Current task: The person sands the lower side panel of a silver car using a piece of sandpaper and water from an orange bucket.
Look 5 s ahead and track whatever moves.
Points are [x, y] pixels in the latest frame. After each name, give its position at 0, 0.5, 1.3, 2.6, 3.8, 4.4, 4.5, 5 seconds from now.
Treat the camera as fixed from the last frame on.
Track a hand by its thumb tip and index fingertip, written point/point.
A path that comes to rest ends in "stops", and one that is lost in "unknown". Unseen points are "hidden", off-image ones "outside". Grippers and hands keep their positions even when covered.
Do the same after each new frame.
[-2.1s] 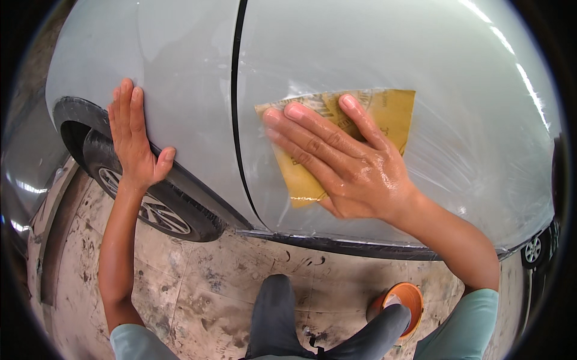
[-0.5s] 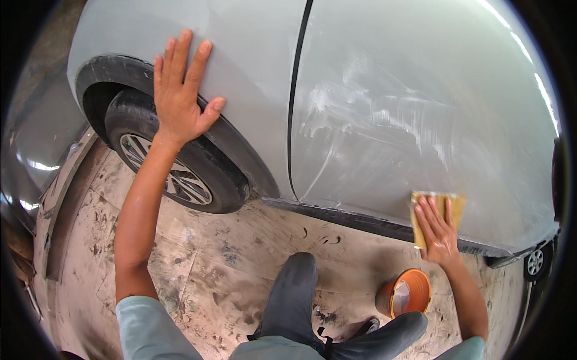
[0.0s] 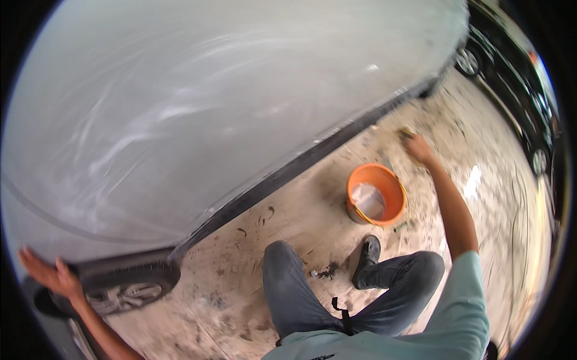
yellow and grey sandpaper sheet: [408, 134] [367, 204] [365, 136] [377, 98] [341, 90] [423, 49] [383, 61] [334, 72]
right hand: [416, 151]/[416, 148] [358, 200]/[369, 196] [354, 131]/[367, 125] [359, 91]/[377, 80] [333, 95]/[349, 76] [372, 61]/[378, 50] [363, 66]/[375, 53] [342, 58]/[375, 37]

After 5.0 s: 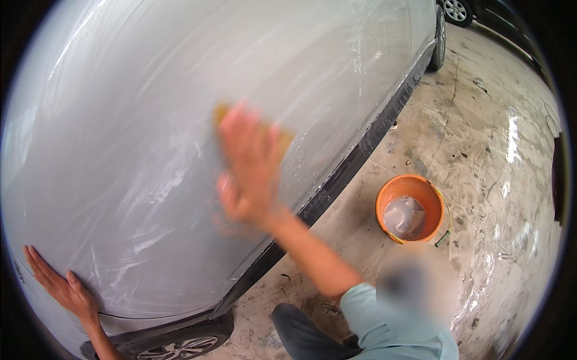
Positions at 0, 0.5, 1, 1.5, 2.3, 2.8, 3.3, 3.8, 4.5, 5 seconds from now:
yellow and grey sandpaper sheet: [253, 142] [336, 35] [305, 77] [292, 173] [310, 168] [334, 120] [381, 102] [336, 145] [403, 89] [405, 133]
left hand: [66, 273]/[30, 248] [62, 269]/[28, 244] [67, 264]/[32, 238] [63, 270]/[28, 246] [57, 273]/[23, 250] [54, 276]/[22, 253] [53, 266]/[21, 242] unknown
right hand: [258, 116]/[284, 67] [301, 50]/[329, 16] [264, 99]/[298, 50] [280, 164]/[299, 129] [293, 171]/[310, 142] [321, 119]/[339, 95] [355, 101]/[371, 85] [331, 131]/[343, 111] [406, 86]/[399, 80] [415, 123]/[408, 124]

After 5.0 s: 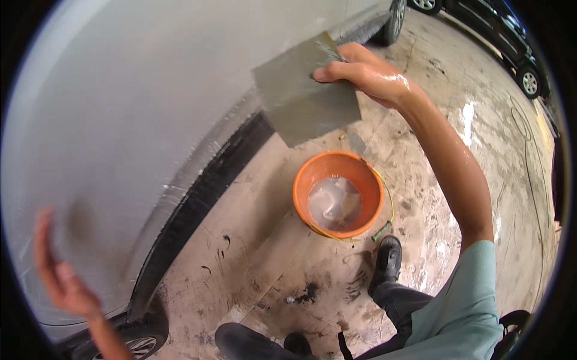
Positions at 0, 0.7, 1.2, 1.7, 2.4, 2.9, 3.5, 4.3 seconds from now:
yellow and grey sandpaper sheet: [307, 90] [317, 176] hidden hidden hidden [320, 202] [138, 24] outside
left hand: [99, 235]/[80, 188] [324, 177]/[309, 169] [316, 224]/[312, 209] [335, 236]/[332, 223] [348, 223]/[345, 208] [320, 200]/[323, 207] [138, 47]/[188, 2] outside
right hand: [319, 74]/[313, 79] [321, 69]/[312, 72] [322, 79]/[311, 79] [342, 75]/[332, 74] [371, 66]/[358, 62] [378, 78]/[366, 76] [364, 105]/[349, 104] [315, 185]/[300, 189]

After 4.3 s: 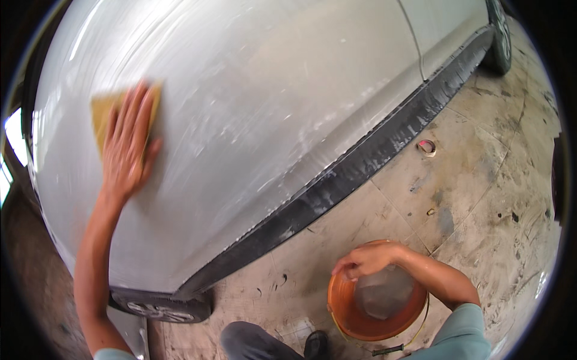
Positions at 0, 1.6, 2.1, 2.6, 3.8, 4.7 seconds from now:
yellow and grey sandpaper sheet: [126, 120] outside hidden hidden outside [281, 12]
left hand: [161, 132]/[154, 89] outside unknown
right hand: [346, 279]/[334, 274] [365, 257]/[355, 253] [349, 227]/[340, 229] [348, 237]/[345, 232] [351, 258]/[336, 253] [385, 242]/[373, 236]

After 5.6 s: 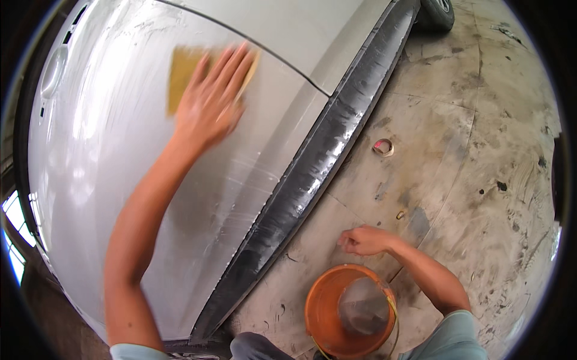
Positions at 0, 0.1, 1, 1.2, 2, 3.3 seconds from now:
yellow and grey sandpaper sheet: [211, 81] [222, 69] [226, 132] [247, 96] [267, 98] [221, 208]
left hand: [222, 136]/[229, 92] [266, 80]/[260, 40] [243, 153]/[261, 111] [274, 114]/[289, 72] [285, 122]/[299, 82] [249, 213]/[254, 176]
right hand: [357, 253]/[351, 249] [342, 250]/[336, 244] [359, 273]/[351, 264] [349, 274]/[343, 266] [356, 273]/[347, 264] [355, 276]/[352, 261]

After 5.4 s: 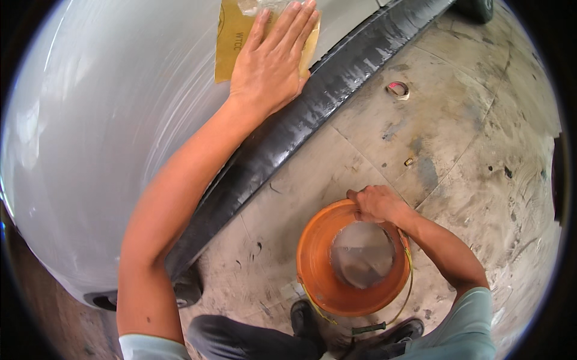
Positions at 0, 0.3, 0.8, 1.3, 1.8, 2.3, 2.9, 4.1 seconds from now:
yellow and grey sandpaper sheet: [265, 40] [260, 43] outside [298, 7] [285, 12] [333, 188] hidden [399, 171]
left hand: [289, 84]/[302, 30] [290, 69]/[315, 17] [326, 31]/outside [320, 33]/outside [318, 34]/outside [377, 207]/[382, 172] [377, 240]/[374, 225] [393, 156]/[394, 120]
right hand: [360, 214]/[354, 198] [356, 218]/[349, 203] [355, 219]/[347, 202] [356, 219]/[348, 201] [356, 220]/[350, 202] [366, 192]/[365, 184] [354, 227]/[363, 224] [407, 178]/[433, 136]

